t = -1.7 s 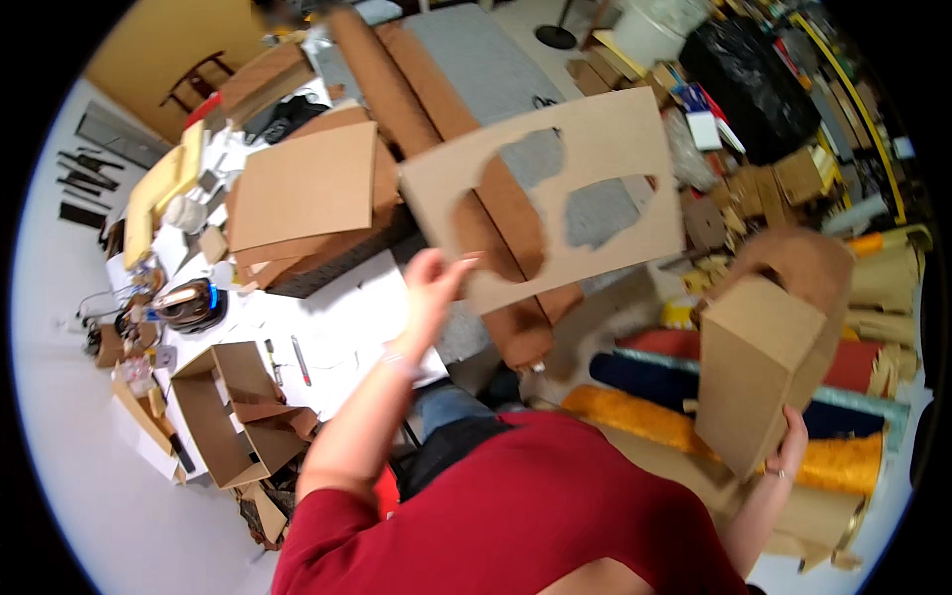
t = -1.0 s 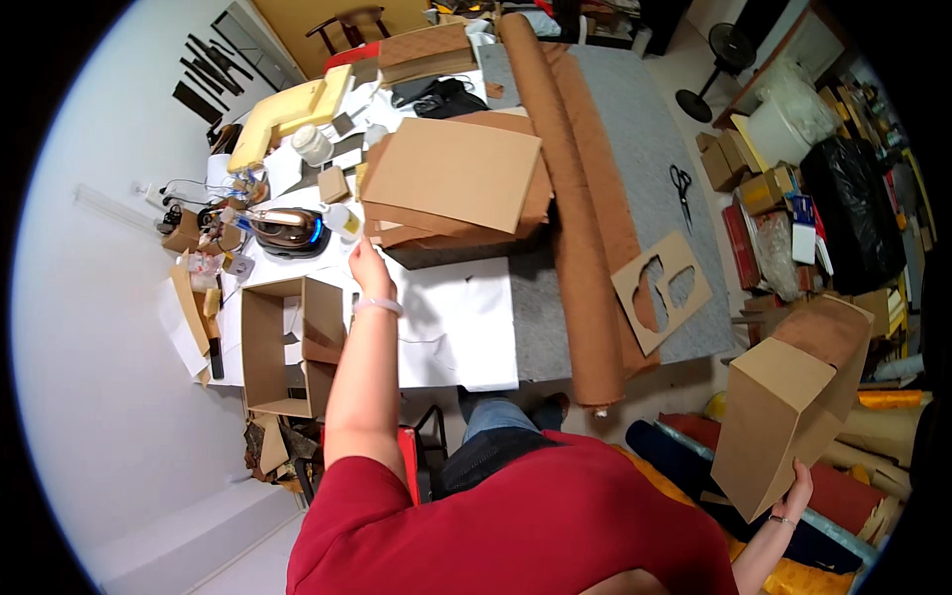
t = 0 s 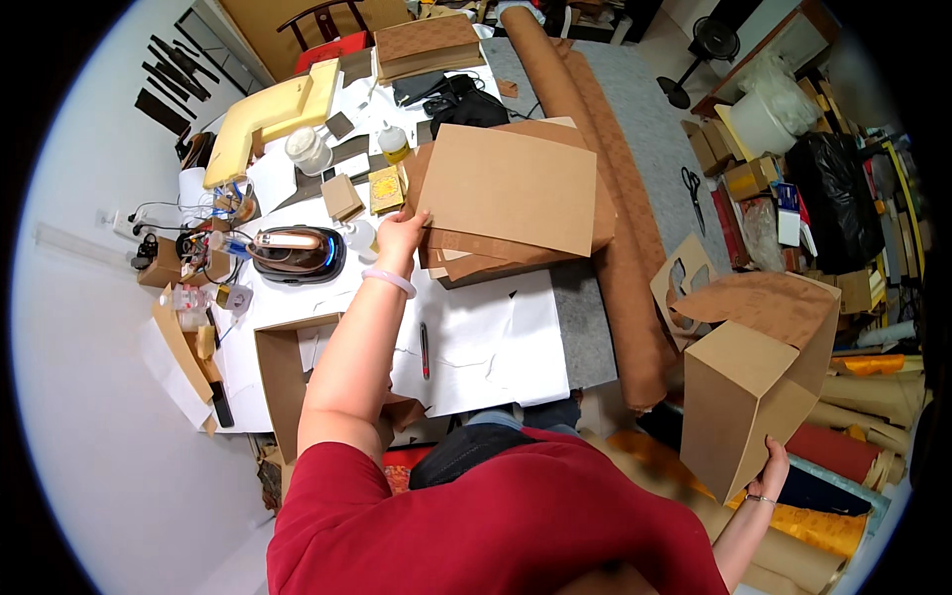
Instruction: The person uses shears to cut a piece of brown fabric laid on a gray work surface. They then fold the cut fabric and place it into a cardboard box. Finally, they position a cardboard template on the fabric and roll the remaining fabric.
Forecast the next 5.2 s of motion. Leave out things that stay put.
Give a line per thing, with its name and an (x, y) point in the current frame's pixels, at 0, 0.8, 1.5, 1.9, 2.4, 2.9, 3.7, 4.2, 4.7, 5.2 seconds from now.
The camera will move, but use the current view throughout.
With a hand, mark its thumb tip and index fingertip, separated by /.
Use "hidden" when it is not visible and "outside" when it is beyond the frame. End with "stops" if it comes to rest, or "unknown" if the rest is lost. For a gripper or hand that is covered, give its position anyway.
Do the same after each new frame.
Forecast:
cardboard box frame with wide fabric flap: (756, 384) (750, 383) (756, 395) (748, 395) (744, 405) (755, 382) (774, 352) (774, 365) (772, 383) (761, 390)
stack of cardboard sheets and brown fabric pieces: (510, 190) (490, 187) (510, 186) (511, 185) (519, 179) (485, 207) (538, 396) (547, 294) (485, 200) (488, 213)
left hand: (425, 210)/(413, 213) (395, 177)/(387, 181) (419, 159)/(404, 156) (430, 169)/(428, 166) (440, 172)/(435, 163) (340, 277)/(355, 263) (458, 439)/(451, 421) (457, 323)/(451, 305) (402, 217)/(400, 208) (403, 227)/(403, 221)
right hand: (770, 438)/(768, 432) (759, 444)/(759, 435) (765, 456)/(764, 446) (761, 453)/(760, 445) (760, 458)/(757, 451) (775, 432)/(772, 423) (793, 395)/(786, 389) (786, 414)/(781, 406) (779, 435)/(772, 426) (768, 440)/(764, 432)

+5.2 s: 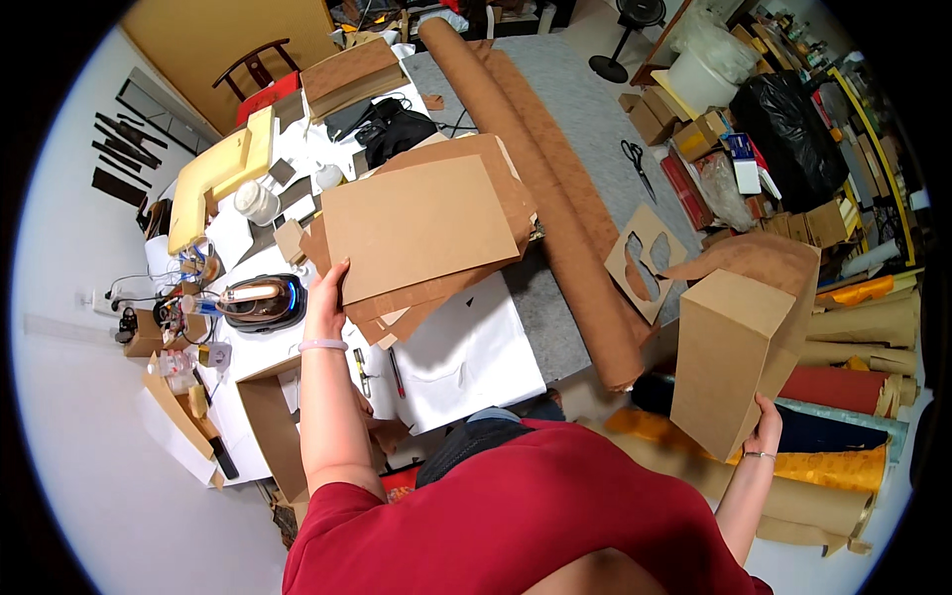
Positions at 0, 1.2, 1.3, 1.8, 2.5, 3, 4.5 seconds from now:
cardboard box frame with wide fabric flap: (741, 345) (757, 316) (756, 316) (750, 304) (452, 187) (418, 207) (445, 260)
cardboard box frame with narrow fabric flap: (277, 428) (277, 428) (277, 428) (277, 428) (277, 428) (319, 427) (398, 143)
stack of cardboard sheets and brown fabric pieces: (421, 231) (632, 474) (631, 475) (511, 353) (483, 362) stops
left hand: (345, 261)/(346, 255) (601, 528)/(636, 491) (601, 527)/(636, 490) (458, 373)/(456, 362) (399, 380)/(382, 367) (328, 485)/(339, 491) (256, 202)/(261, 207)
right hand: (759, 394)/(753, 386) (770, 354)/(761, 351) (771, 353)/(761, 350) (775, 341)/(767, 336) (564, 171)/(562, 172) (507, 173)/(508, 175) (654, 287)/(642, 277)

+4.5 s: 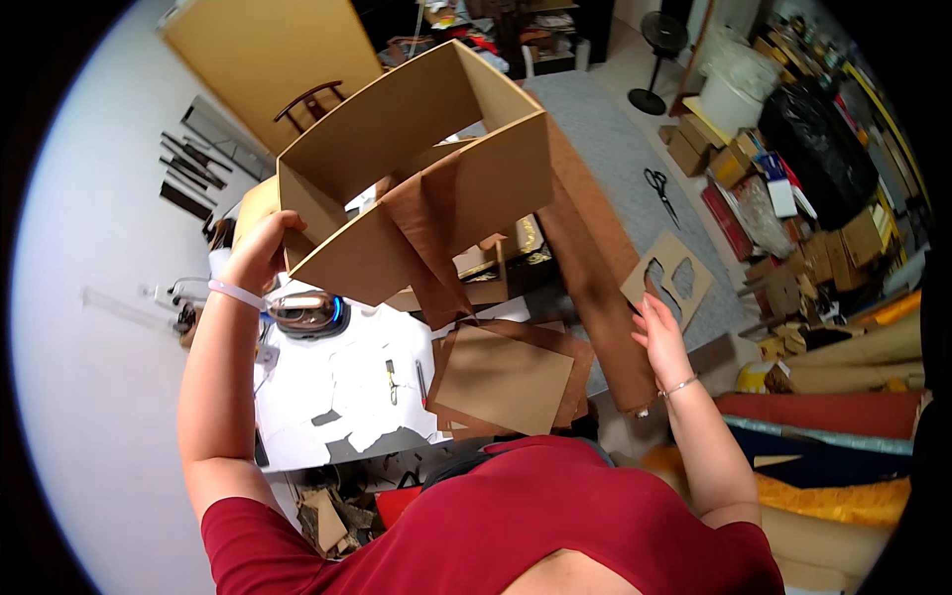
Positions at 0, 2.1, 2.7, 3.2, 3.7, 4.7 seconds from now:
cardboard template with cutouts: (668, 281) (668, 281) (668, 281) (668, 281) (668, 281) (698, 236)
cardboard box frame with narrow fabric flap: (409, 178) (428, 193) stops

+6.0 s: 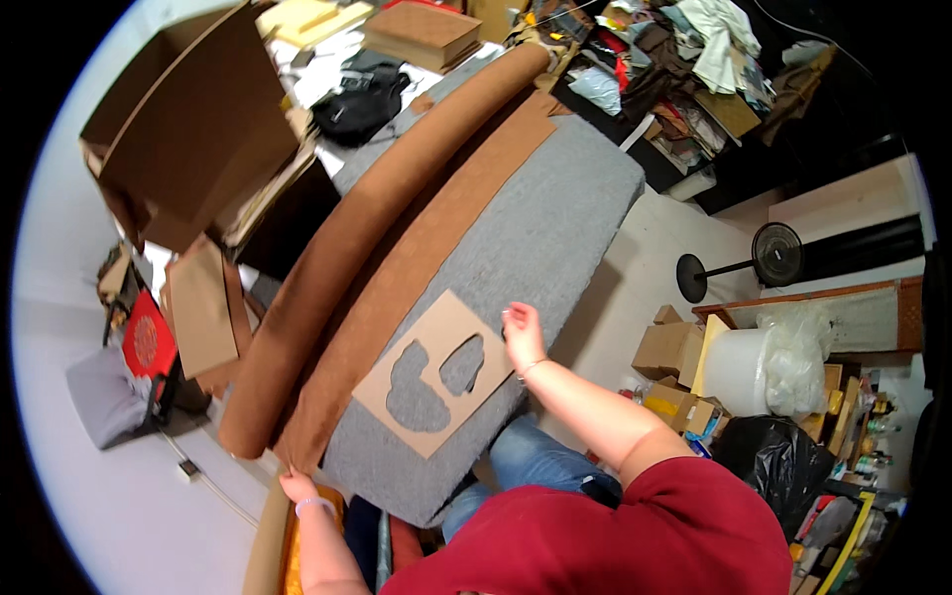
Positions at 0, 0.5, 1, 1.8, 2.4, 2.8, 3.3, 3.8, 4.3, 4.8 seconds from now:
cardboard template with cutouts: (434, 372) (434, 372) (434, 372) (434, 372) (434, 372) (438, 378) (456, 360) (477, 379) stops
black shears: (505, 337) (505, 337) (505, 337) (505, 337) (505, 337) (513, 337) (550, 268) (549, 257) stops
roll of brown fabric: (350, 223) (357, 195) (357, 195) (358, 198) (353, 233) (353, 233) (353, 233) (353, 233) (359, 243) (364, 246)
left hand: (291, 464)/(291, 473) (413, 483)/(392, 486) (529, 213)/(513, 197) (519, 191)/(509, 186) (461, 372)/(439, 399) (408, 447)/(392, 462) (469, 436)/(467, 442) (320, 469)/(338, 481) (283, 474)/(297, 471) (304, 495)/(318, 495)
right hand: (504, 313)/(513, 305) (543, 182)/(547, 187) (566, 141)/(572, 128) (581, 141)/(581, 143) (554, 198)/(545, 187) (526, 354)/(504, 338) (576, 269)/(567, 252) (492, 237)/(503, 223) (452, 190)/(455, 200) (474, 201)/(479, 210)

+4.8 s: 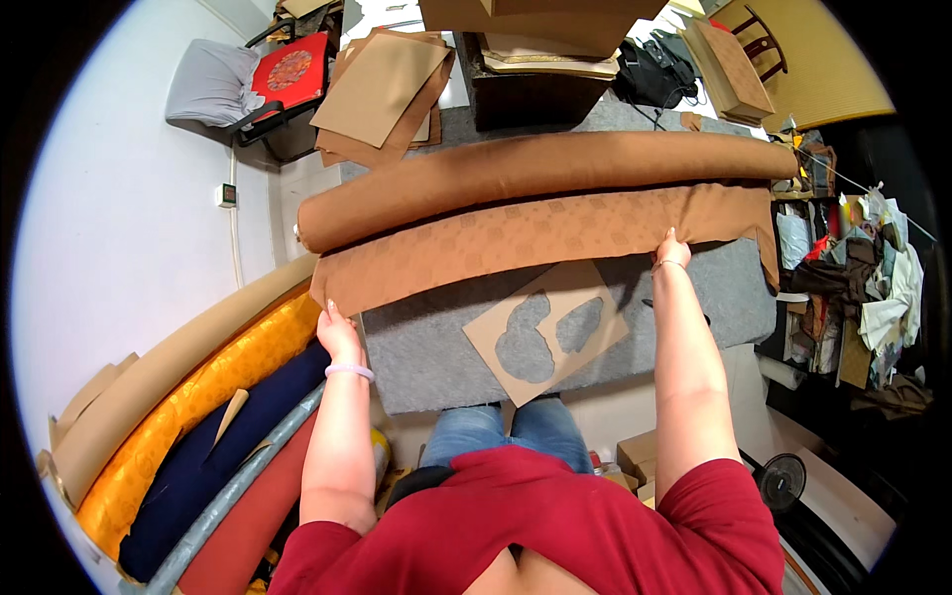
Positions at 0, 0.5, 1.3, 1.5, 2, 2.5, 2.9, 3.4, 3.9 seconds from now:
roll of brown fabric: (543, 165) (554, 189) (569, 185) (571, 178) (594, 147) (610, 164) (597, 215) (574, 189) (563, 177)
left hand: (330, 300)/(341, 311) (354, 351)/(366, 357) (407, 379)/(396, 375) (478, 310)/(458, 305) (723, 188)/(722, 139) (730, 198)/(726, 159) (724, 248)/(742, 213) (672, 205)/(686, 170) (481, 206)/(497, 164)
right hand: (669, 228)/(664, 236) (679, 249)/(676, 260) (669, 274)/(662, 284) (691, 277)/(694, 289) (740, 227)/(748, 227) (796, 247)/(798, 248) (792, 333)/(794, 331) (764, 318)/(779, 311) (607, 324)/(607, 300)

